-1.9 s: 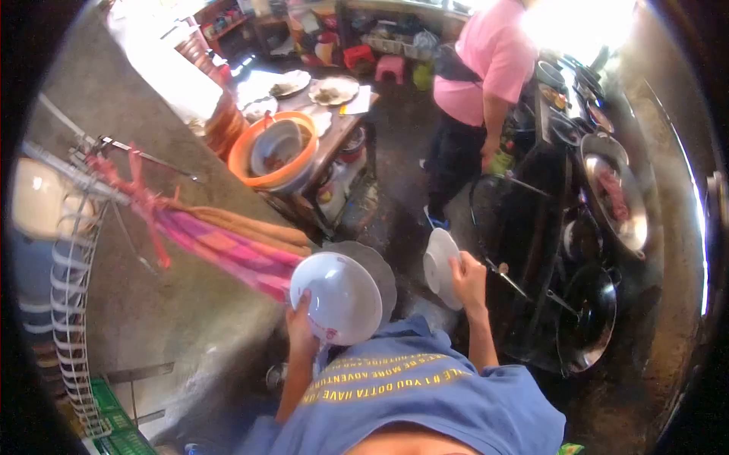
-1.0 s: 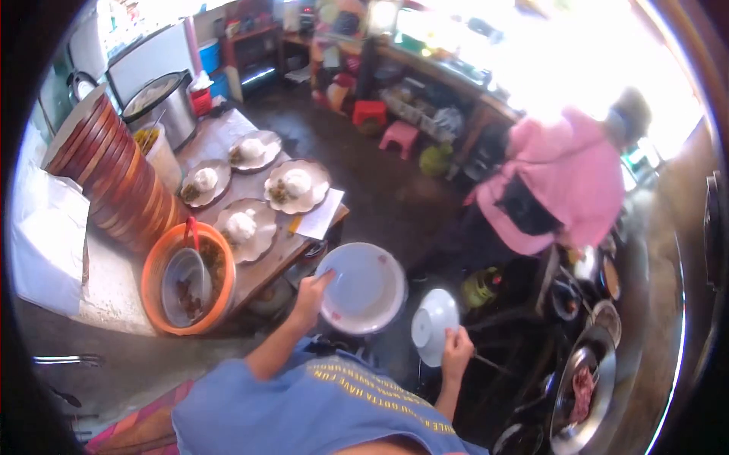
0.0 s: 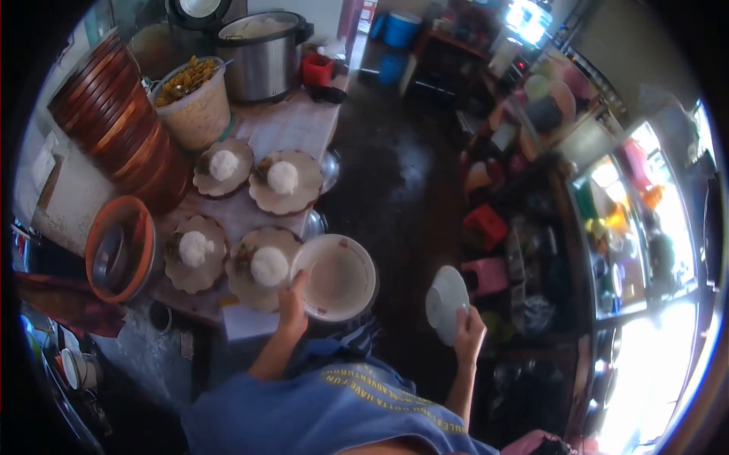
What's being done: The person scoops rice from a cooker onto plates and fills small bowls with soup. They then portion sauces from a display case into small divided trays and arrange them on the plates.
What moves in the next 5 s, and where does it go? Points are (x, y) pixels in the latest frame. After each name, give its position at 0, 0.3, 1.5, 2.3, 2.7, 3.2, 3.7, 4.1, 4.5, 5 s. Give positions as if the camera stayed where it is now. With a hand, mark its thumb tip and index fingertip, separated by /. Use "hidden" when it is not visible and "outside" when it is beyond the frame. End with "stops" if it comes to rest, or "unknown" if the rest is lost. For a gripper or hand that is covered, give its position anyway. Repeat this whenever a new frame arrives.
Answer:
white bowl with flower print: (334, 278) (335, 196) (256, 123) (251, 125) (269, 50) stops
white deep plate: (447, 304) (438, 214) (310, 106) (302, 104) stops
yellow-green plastic bowl: hidden hidden (236, 45) (236, 45) (236, 45) (239, 37) (241, 46) (233, 22) (229, 14) (243, 12)
left hand: (303, 273)/(308, 270) (311, 195)/(314, 197) (250, 125)/(255, 135) (247, 123)/(247, 136) (255, 9)/(253, 9) (239, 32)/(233, 33) (237, 36)/(230, 35) (235, 16)/(230, 21) (238, 4)/(233, 8) (239, 2)/(243, 1)
right hand: (462, 309)/(461, 310) (452, 215)/(449, 218) (333, 107)/(323, 106) (331, 102)/(321, 103) (279, 15)/(277, 16) (269, 16)/(267, 18) (260, 21)/(258, 23) (261, 30)/(260, 32) (261, 37)/(263, 38) (267, 9)/(271, 12)

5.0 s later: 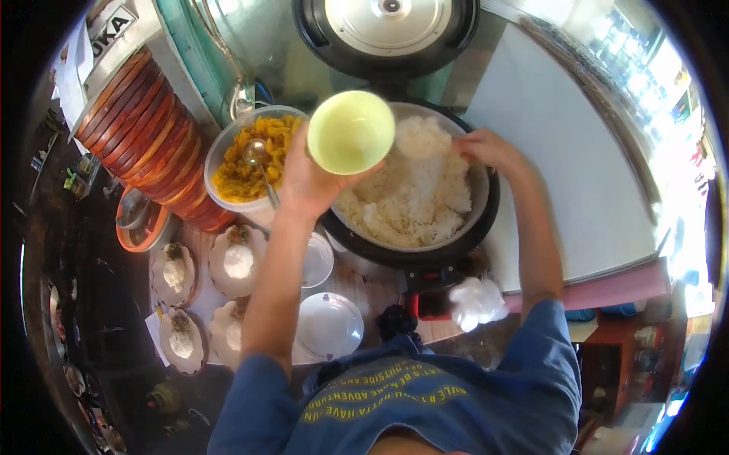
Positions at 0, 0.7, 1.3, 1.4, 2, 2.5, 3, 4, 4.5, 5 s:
yellow-green plastic bowl: (351, 132) (376, 132) (322, 131) (322, 133) (360, 145) (390, 144) (390, 148) (346, 148) (338, 154) (371, 154)
white rice paddle: (431, 140) (431, 117) (395, 198) (395, 195) (425, 118) (420, 101) (405, 155) (434, 155) (419, 175) (403, 130)
left hand: (311, 116)/(351, 109) (339, 109)/(378, 112) (270, 118)/(320, 111) (269, 119)/(320, 110) (316, 124)/(353, 122) (348, 129)/(387, 124) (354, 127)/(384, 121) (315, 138)/(327, 128) (301, 141)/(319, 133) (327, 140)/(364, 130)
right hand: (456, 146)/(461, 157) (459, 129)/(456, 123) (395, 187)/(392, 186) (396, 184)/(394, 184) (458, 125)/(453, 130) (458, 139)/(451, 118) (436, 170)/(437, 171) (455, 154)/(459, 156) (439, 179)/(441, 176) (434, 152)/(436, 143)

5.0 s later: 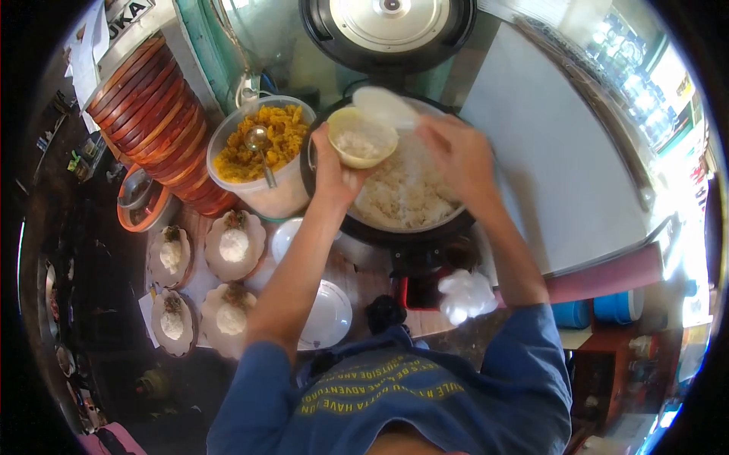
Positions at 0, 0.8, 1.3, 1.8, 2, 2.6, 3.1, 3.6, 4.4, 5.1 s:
yellow-green plastic bowl: (362, 136) (370, 135) (345, 109) (270, 220) (291, 299) (314, 312) (394, 167) (276, 294) hidden hidden
white rice paddle: (390, 109) (386, 145) (377, 154) (407, 205) (407, 205) (407, 205) hidden hidden hidden hidden
left hand: (321, 120)/(357, 114) (345, 122)/(354, 110) (323, 102)/(319, 94) (234, 232)/(257, 201) (266, 306)/(280, 285) (330, 316)/(309, 297) (427, 193)/(392, 139) (297, 324)/(257, 291) (159, 344)/(161, 346) (153, 341)/(155, 343)
right hand: (419, 131)/(421, 124) (413, 157)/(413, 161) (413, 187)/(413, 182) (420, 195)/(423, 167) (414, 223)/(409, 198) (444, 259)/(439, 236) (471, 273)/(466, 251) (416, 306)/(410, 287) (208, 335)/(203, 324) (193, 325)/(190, 315)

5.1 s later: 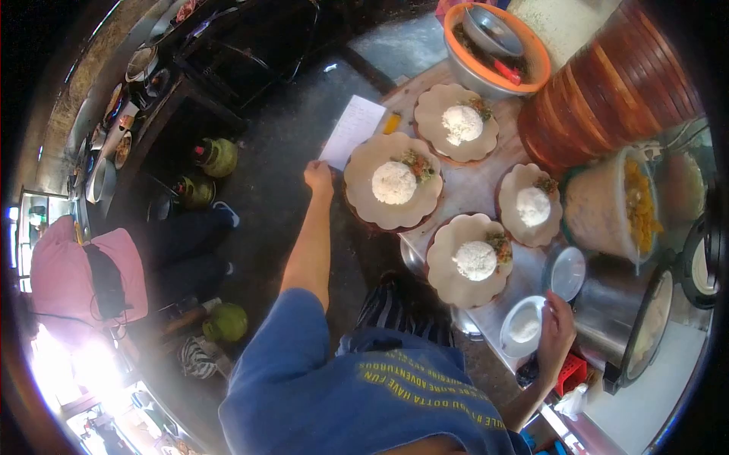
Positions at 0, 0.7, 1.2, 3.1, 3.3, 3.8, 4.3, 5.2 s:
left hand: (325, 159)/(324, 162) (369, 298)/(363, 303) (382, 308)/(377, 313) (338, 395)/(335, 388) (324, 398)/(321, 391) (264, 375)/(266, 373) (207, 375)/(204, 372) (56, 347)/(56, 349)
right hand: (550, 309)/(553, 295) (536, 300)/(537, 286) (526, 301)/(527, 286) (391, 336)/(385, 326) (335, 343)/(328, 333) (182, 368)/(179, 364) (93, 337)/(92, 337) (53, 335)/(47, 327)

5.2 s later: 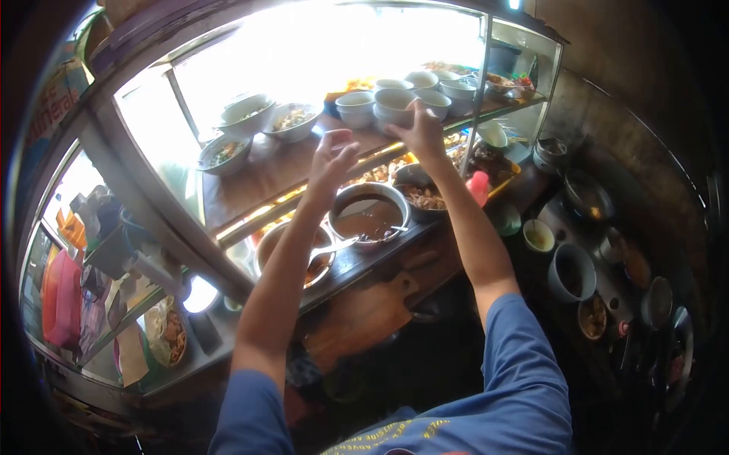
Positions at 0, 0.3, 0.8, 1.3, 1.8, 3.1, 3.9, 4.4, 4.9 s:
small white soup cup: (394, 102) (354, 129) (279, 237) (282, 334) (344, 439) hidden hidden hidden hidden
small white soup cup: (394, 116) (356, 145) (292, 246) (297, 340) (345, 449) hidden hidden hidden hidden
small white soup cup: (394, 126) (359, 153) (304, 251) (309, 347) outside hidden hidden hidden hidden
small white soup cup: (393, 86) (393, 86) (388, 95) (393, 80) outside hidden hidden hidden hidden
left hand: (357, 147)/(351, 134) (366, 142)/(345, 125) (281, 264)/(267, 233) (282, 368)/(274, 323) outside/(358, 444) unknown
right hand: (387, 126)/(409, 108) (364, 158)/(382, 132) (394, 87)/(393, 84) (408, 102)/(404, 89) outside unknown

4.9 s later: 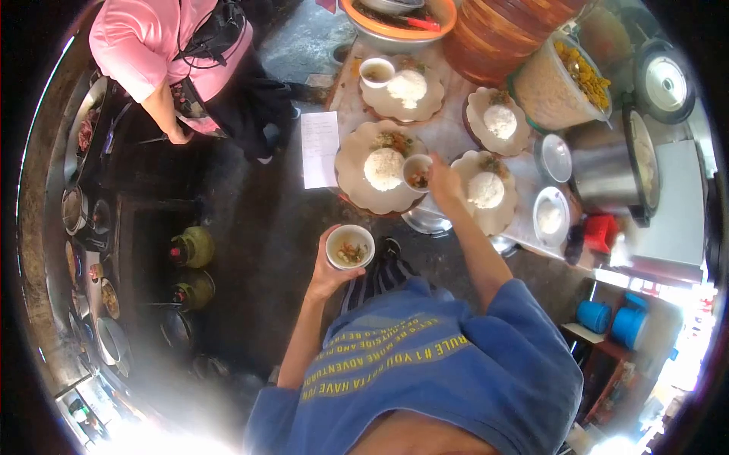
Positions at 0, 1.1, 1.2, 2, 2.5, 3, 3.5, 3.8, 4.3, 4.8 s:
small white soup cup: (350, 247) (523, 164) (536, 146) (533, 129) (533, 129) hidden hidden hidden hidden hidden
small white soup cup: (346, 256) (488, 173) (493, 171) (494, 193) (512, 204) hidden hidden hidden hidden hidden
left hand: (366, 274)/(342, 226) (499, 196)/(479, 151) (505, 194)/(483, 150) (508, 213)/(484, 175) (429, 280)/(419, 273) (338, 340)/(334, 338) (309, 416)/(310, 410) outside unknown
right hand: (432, 168)/(431, 158) (536, 159)/(536, 150) (545, 146)/(545, 138) (518, 171)/(514, 165) (522, 200)/(522, 190) (451, 197)/(455, 178) (215, 366)/(209, 366) (185, 419)/(184, 420) outside outside

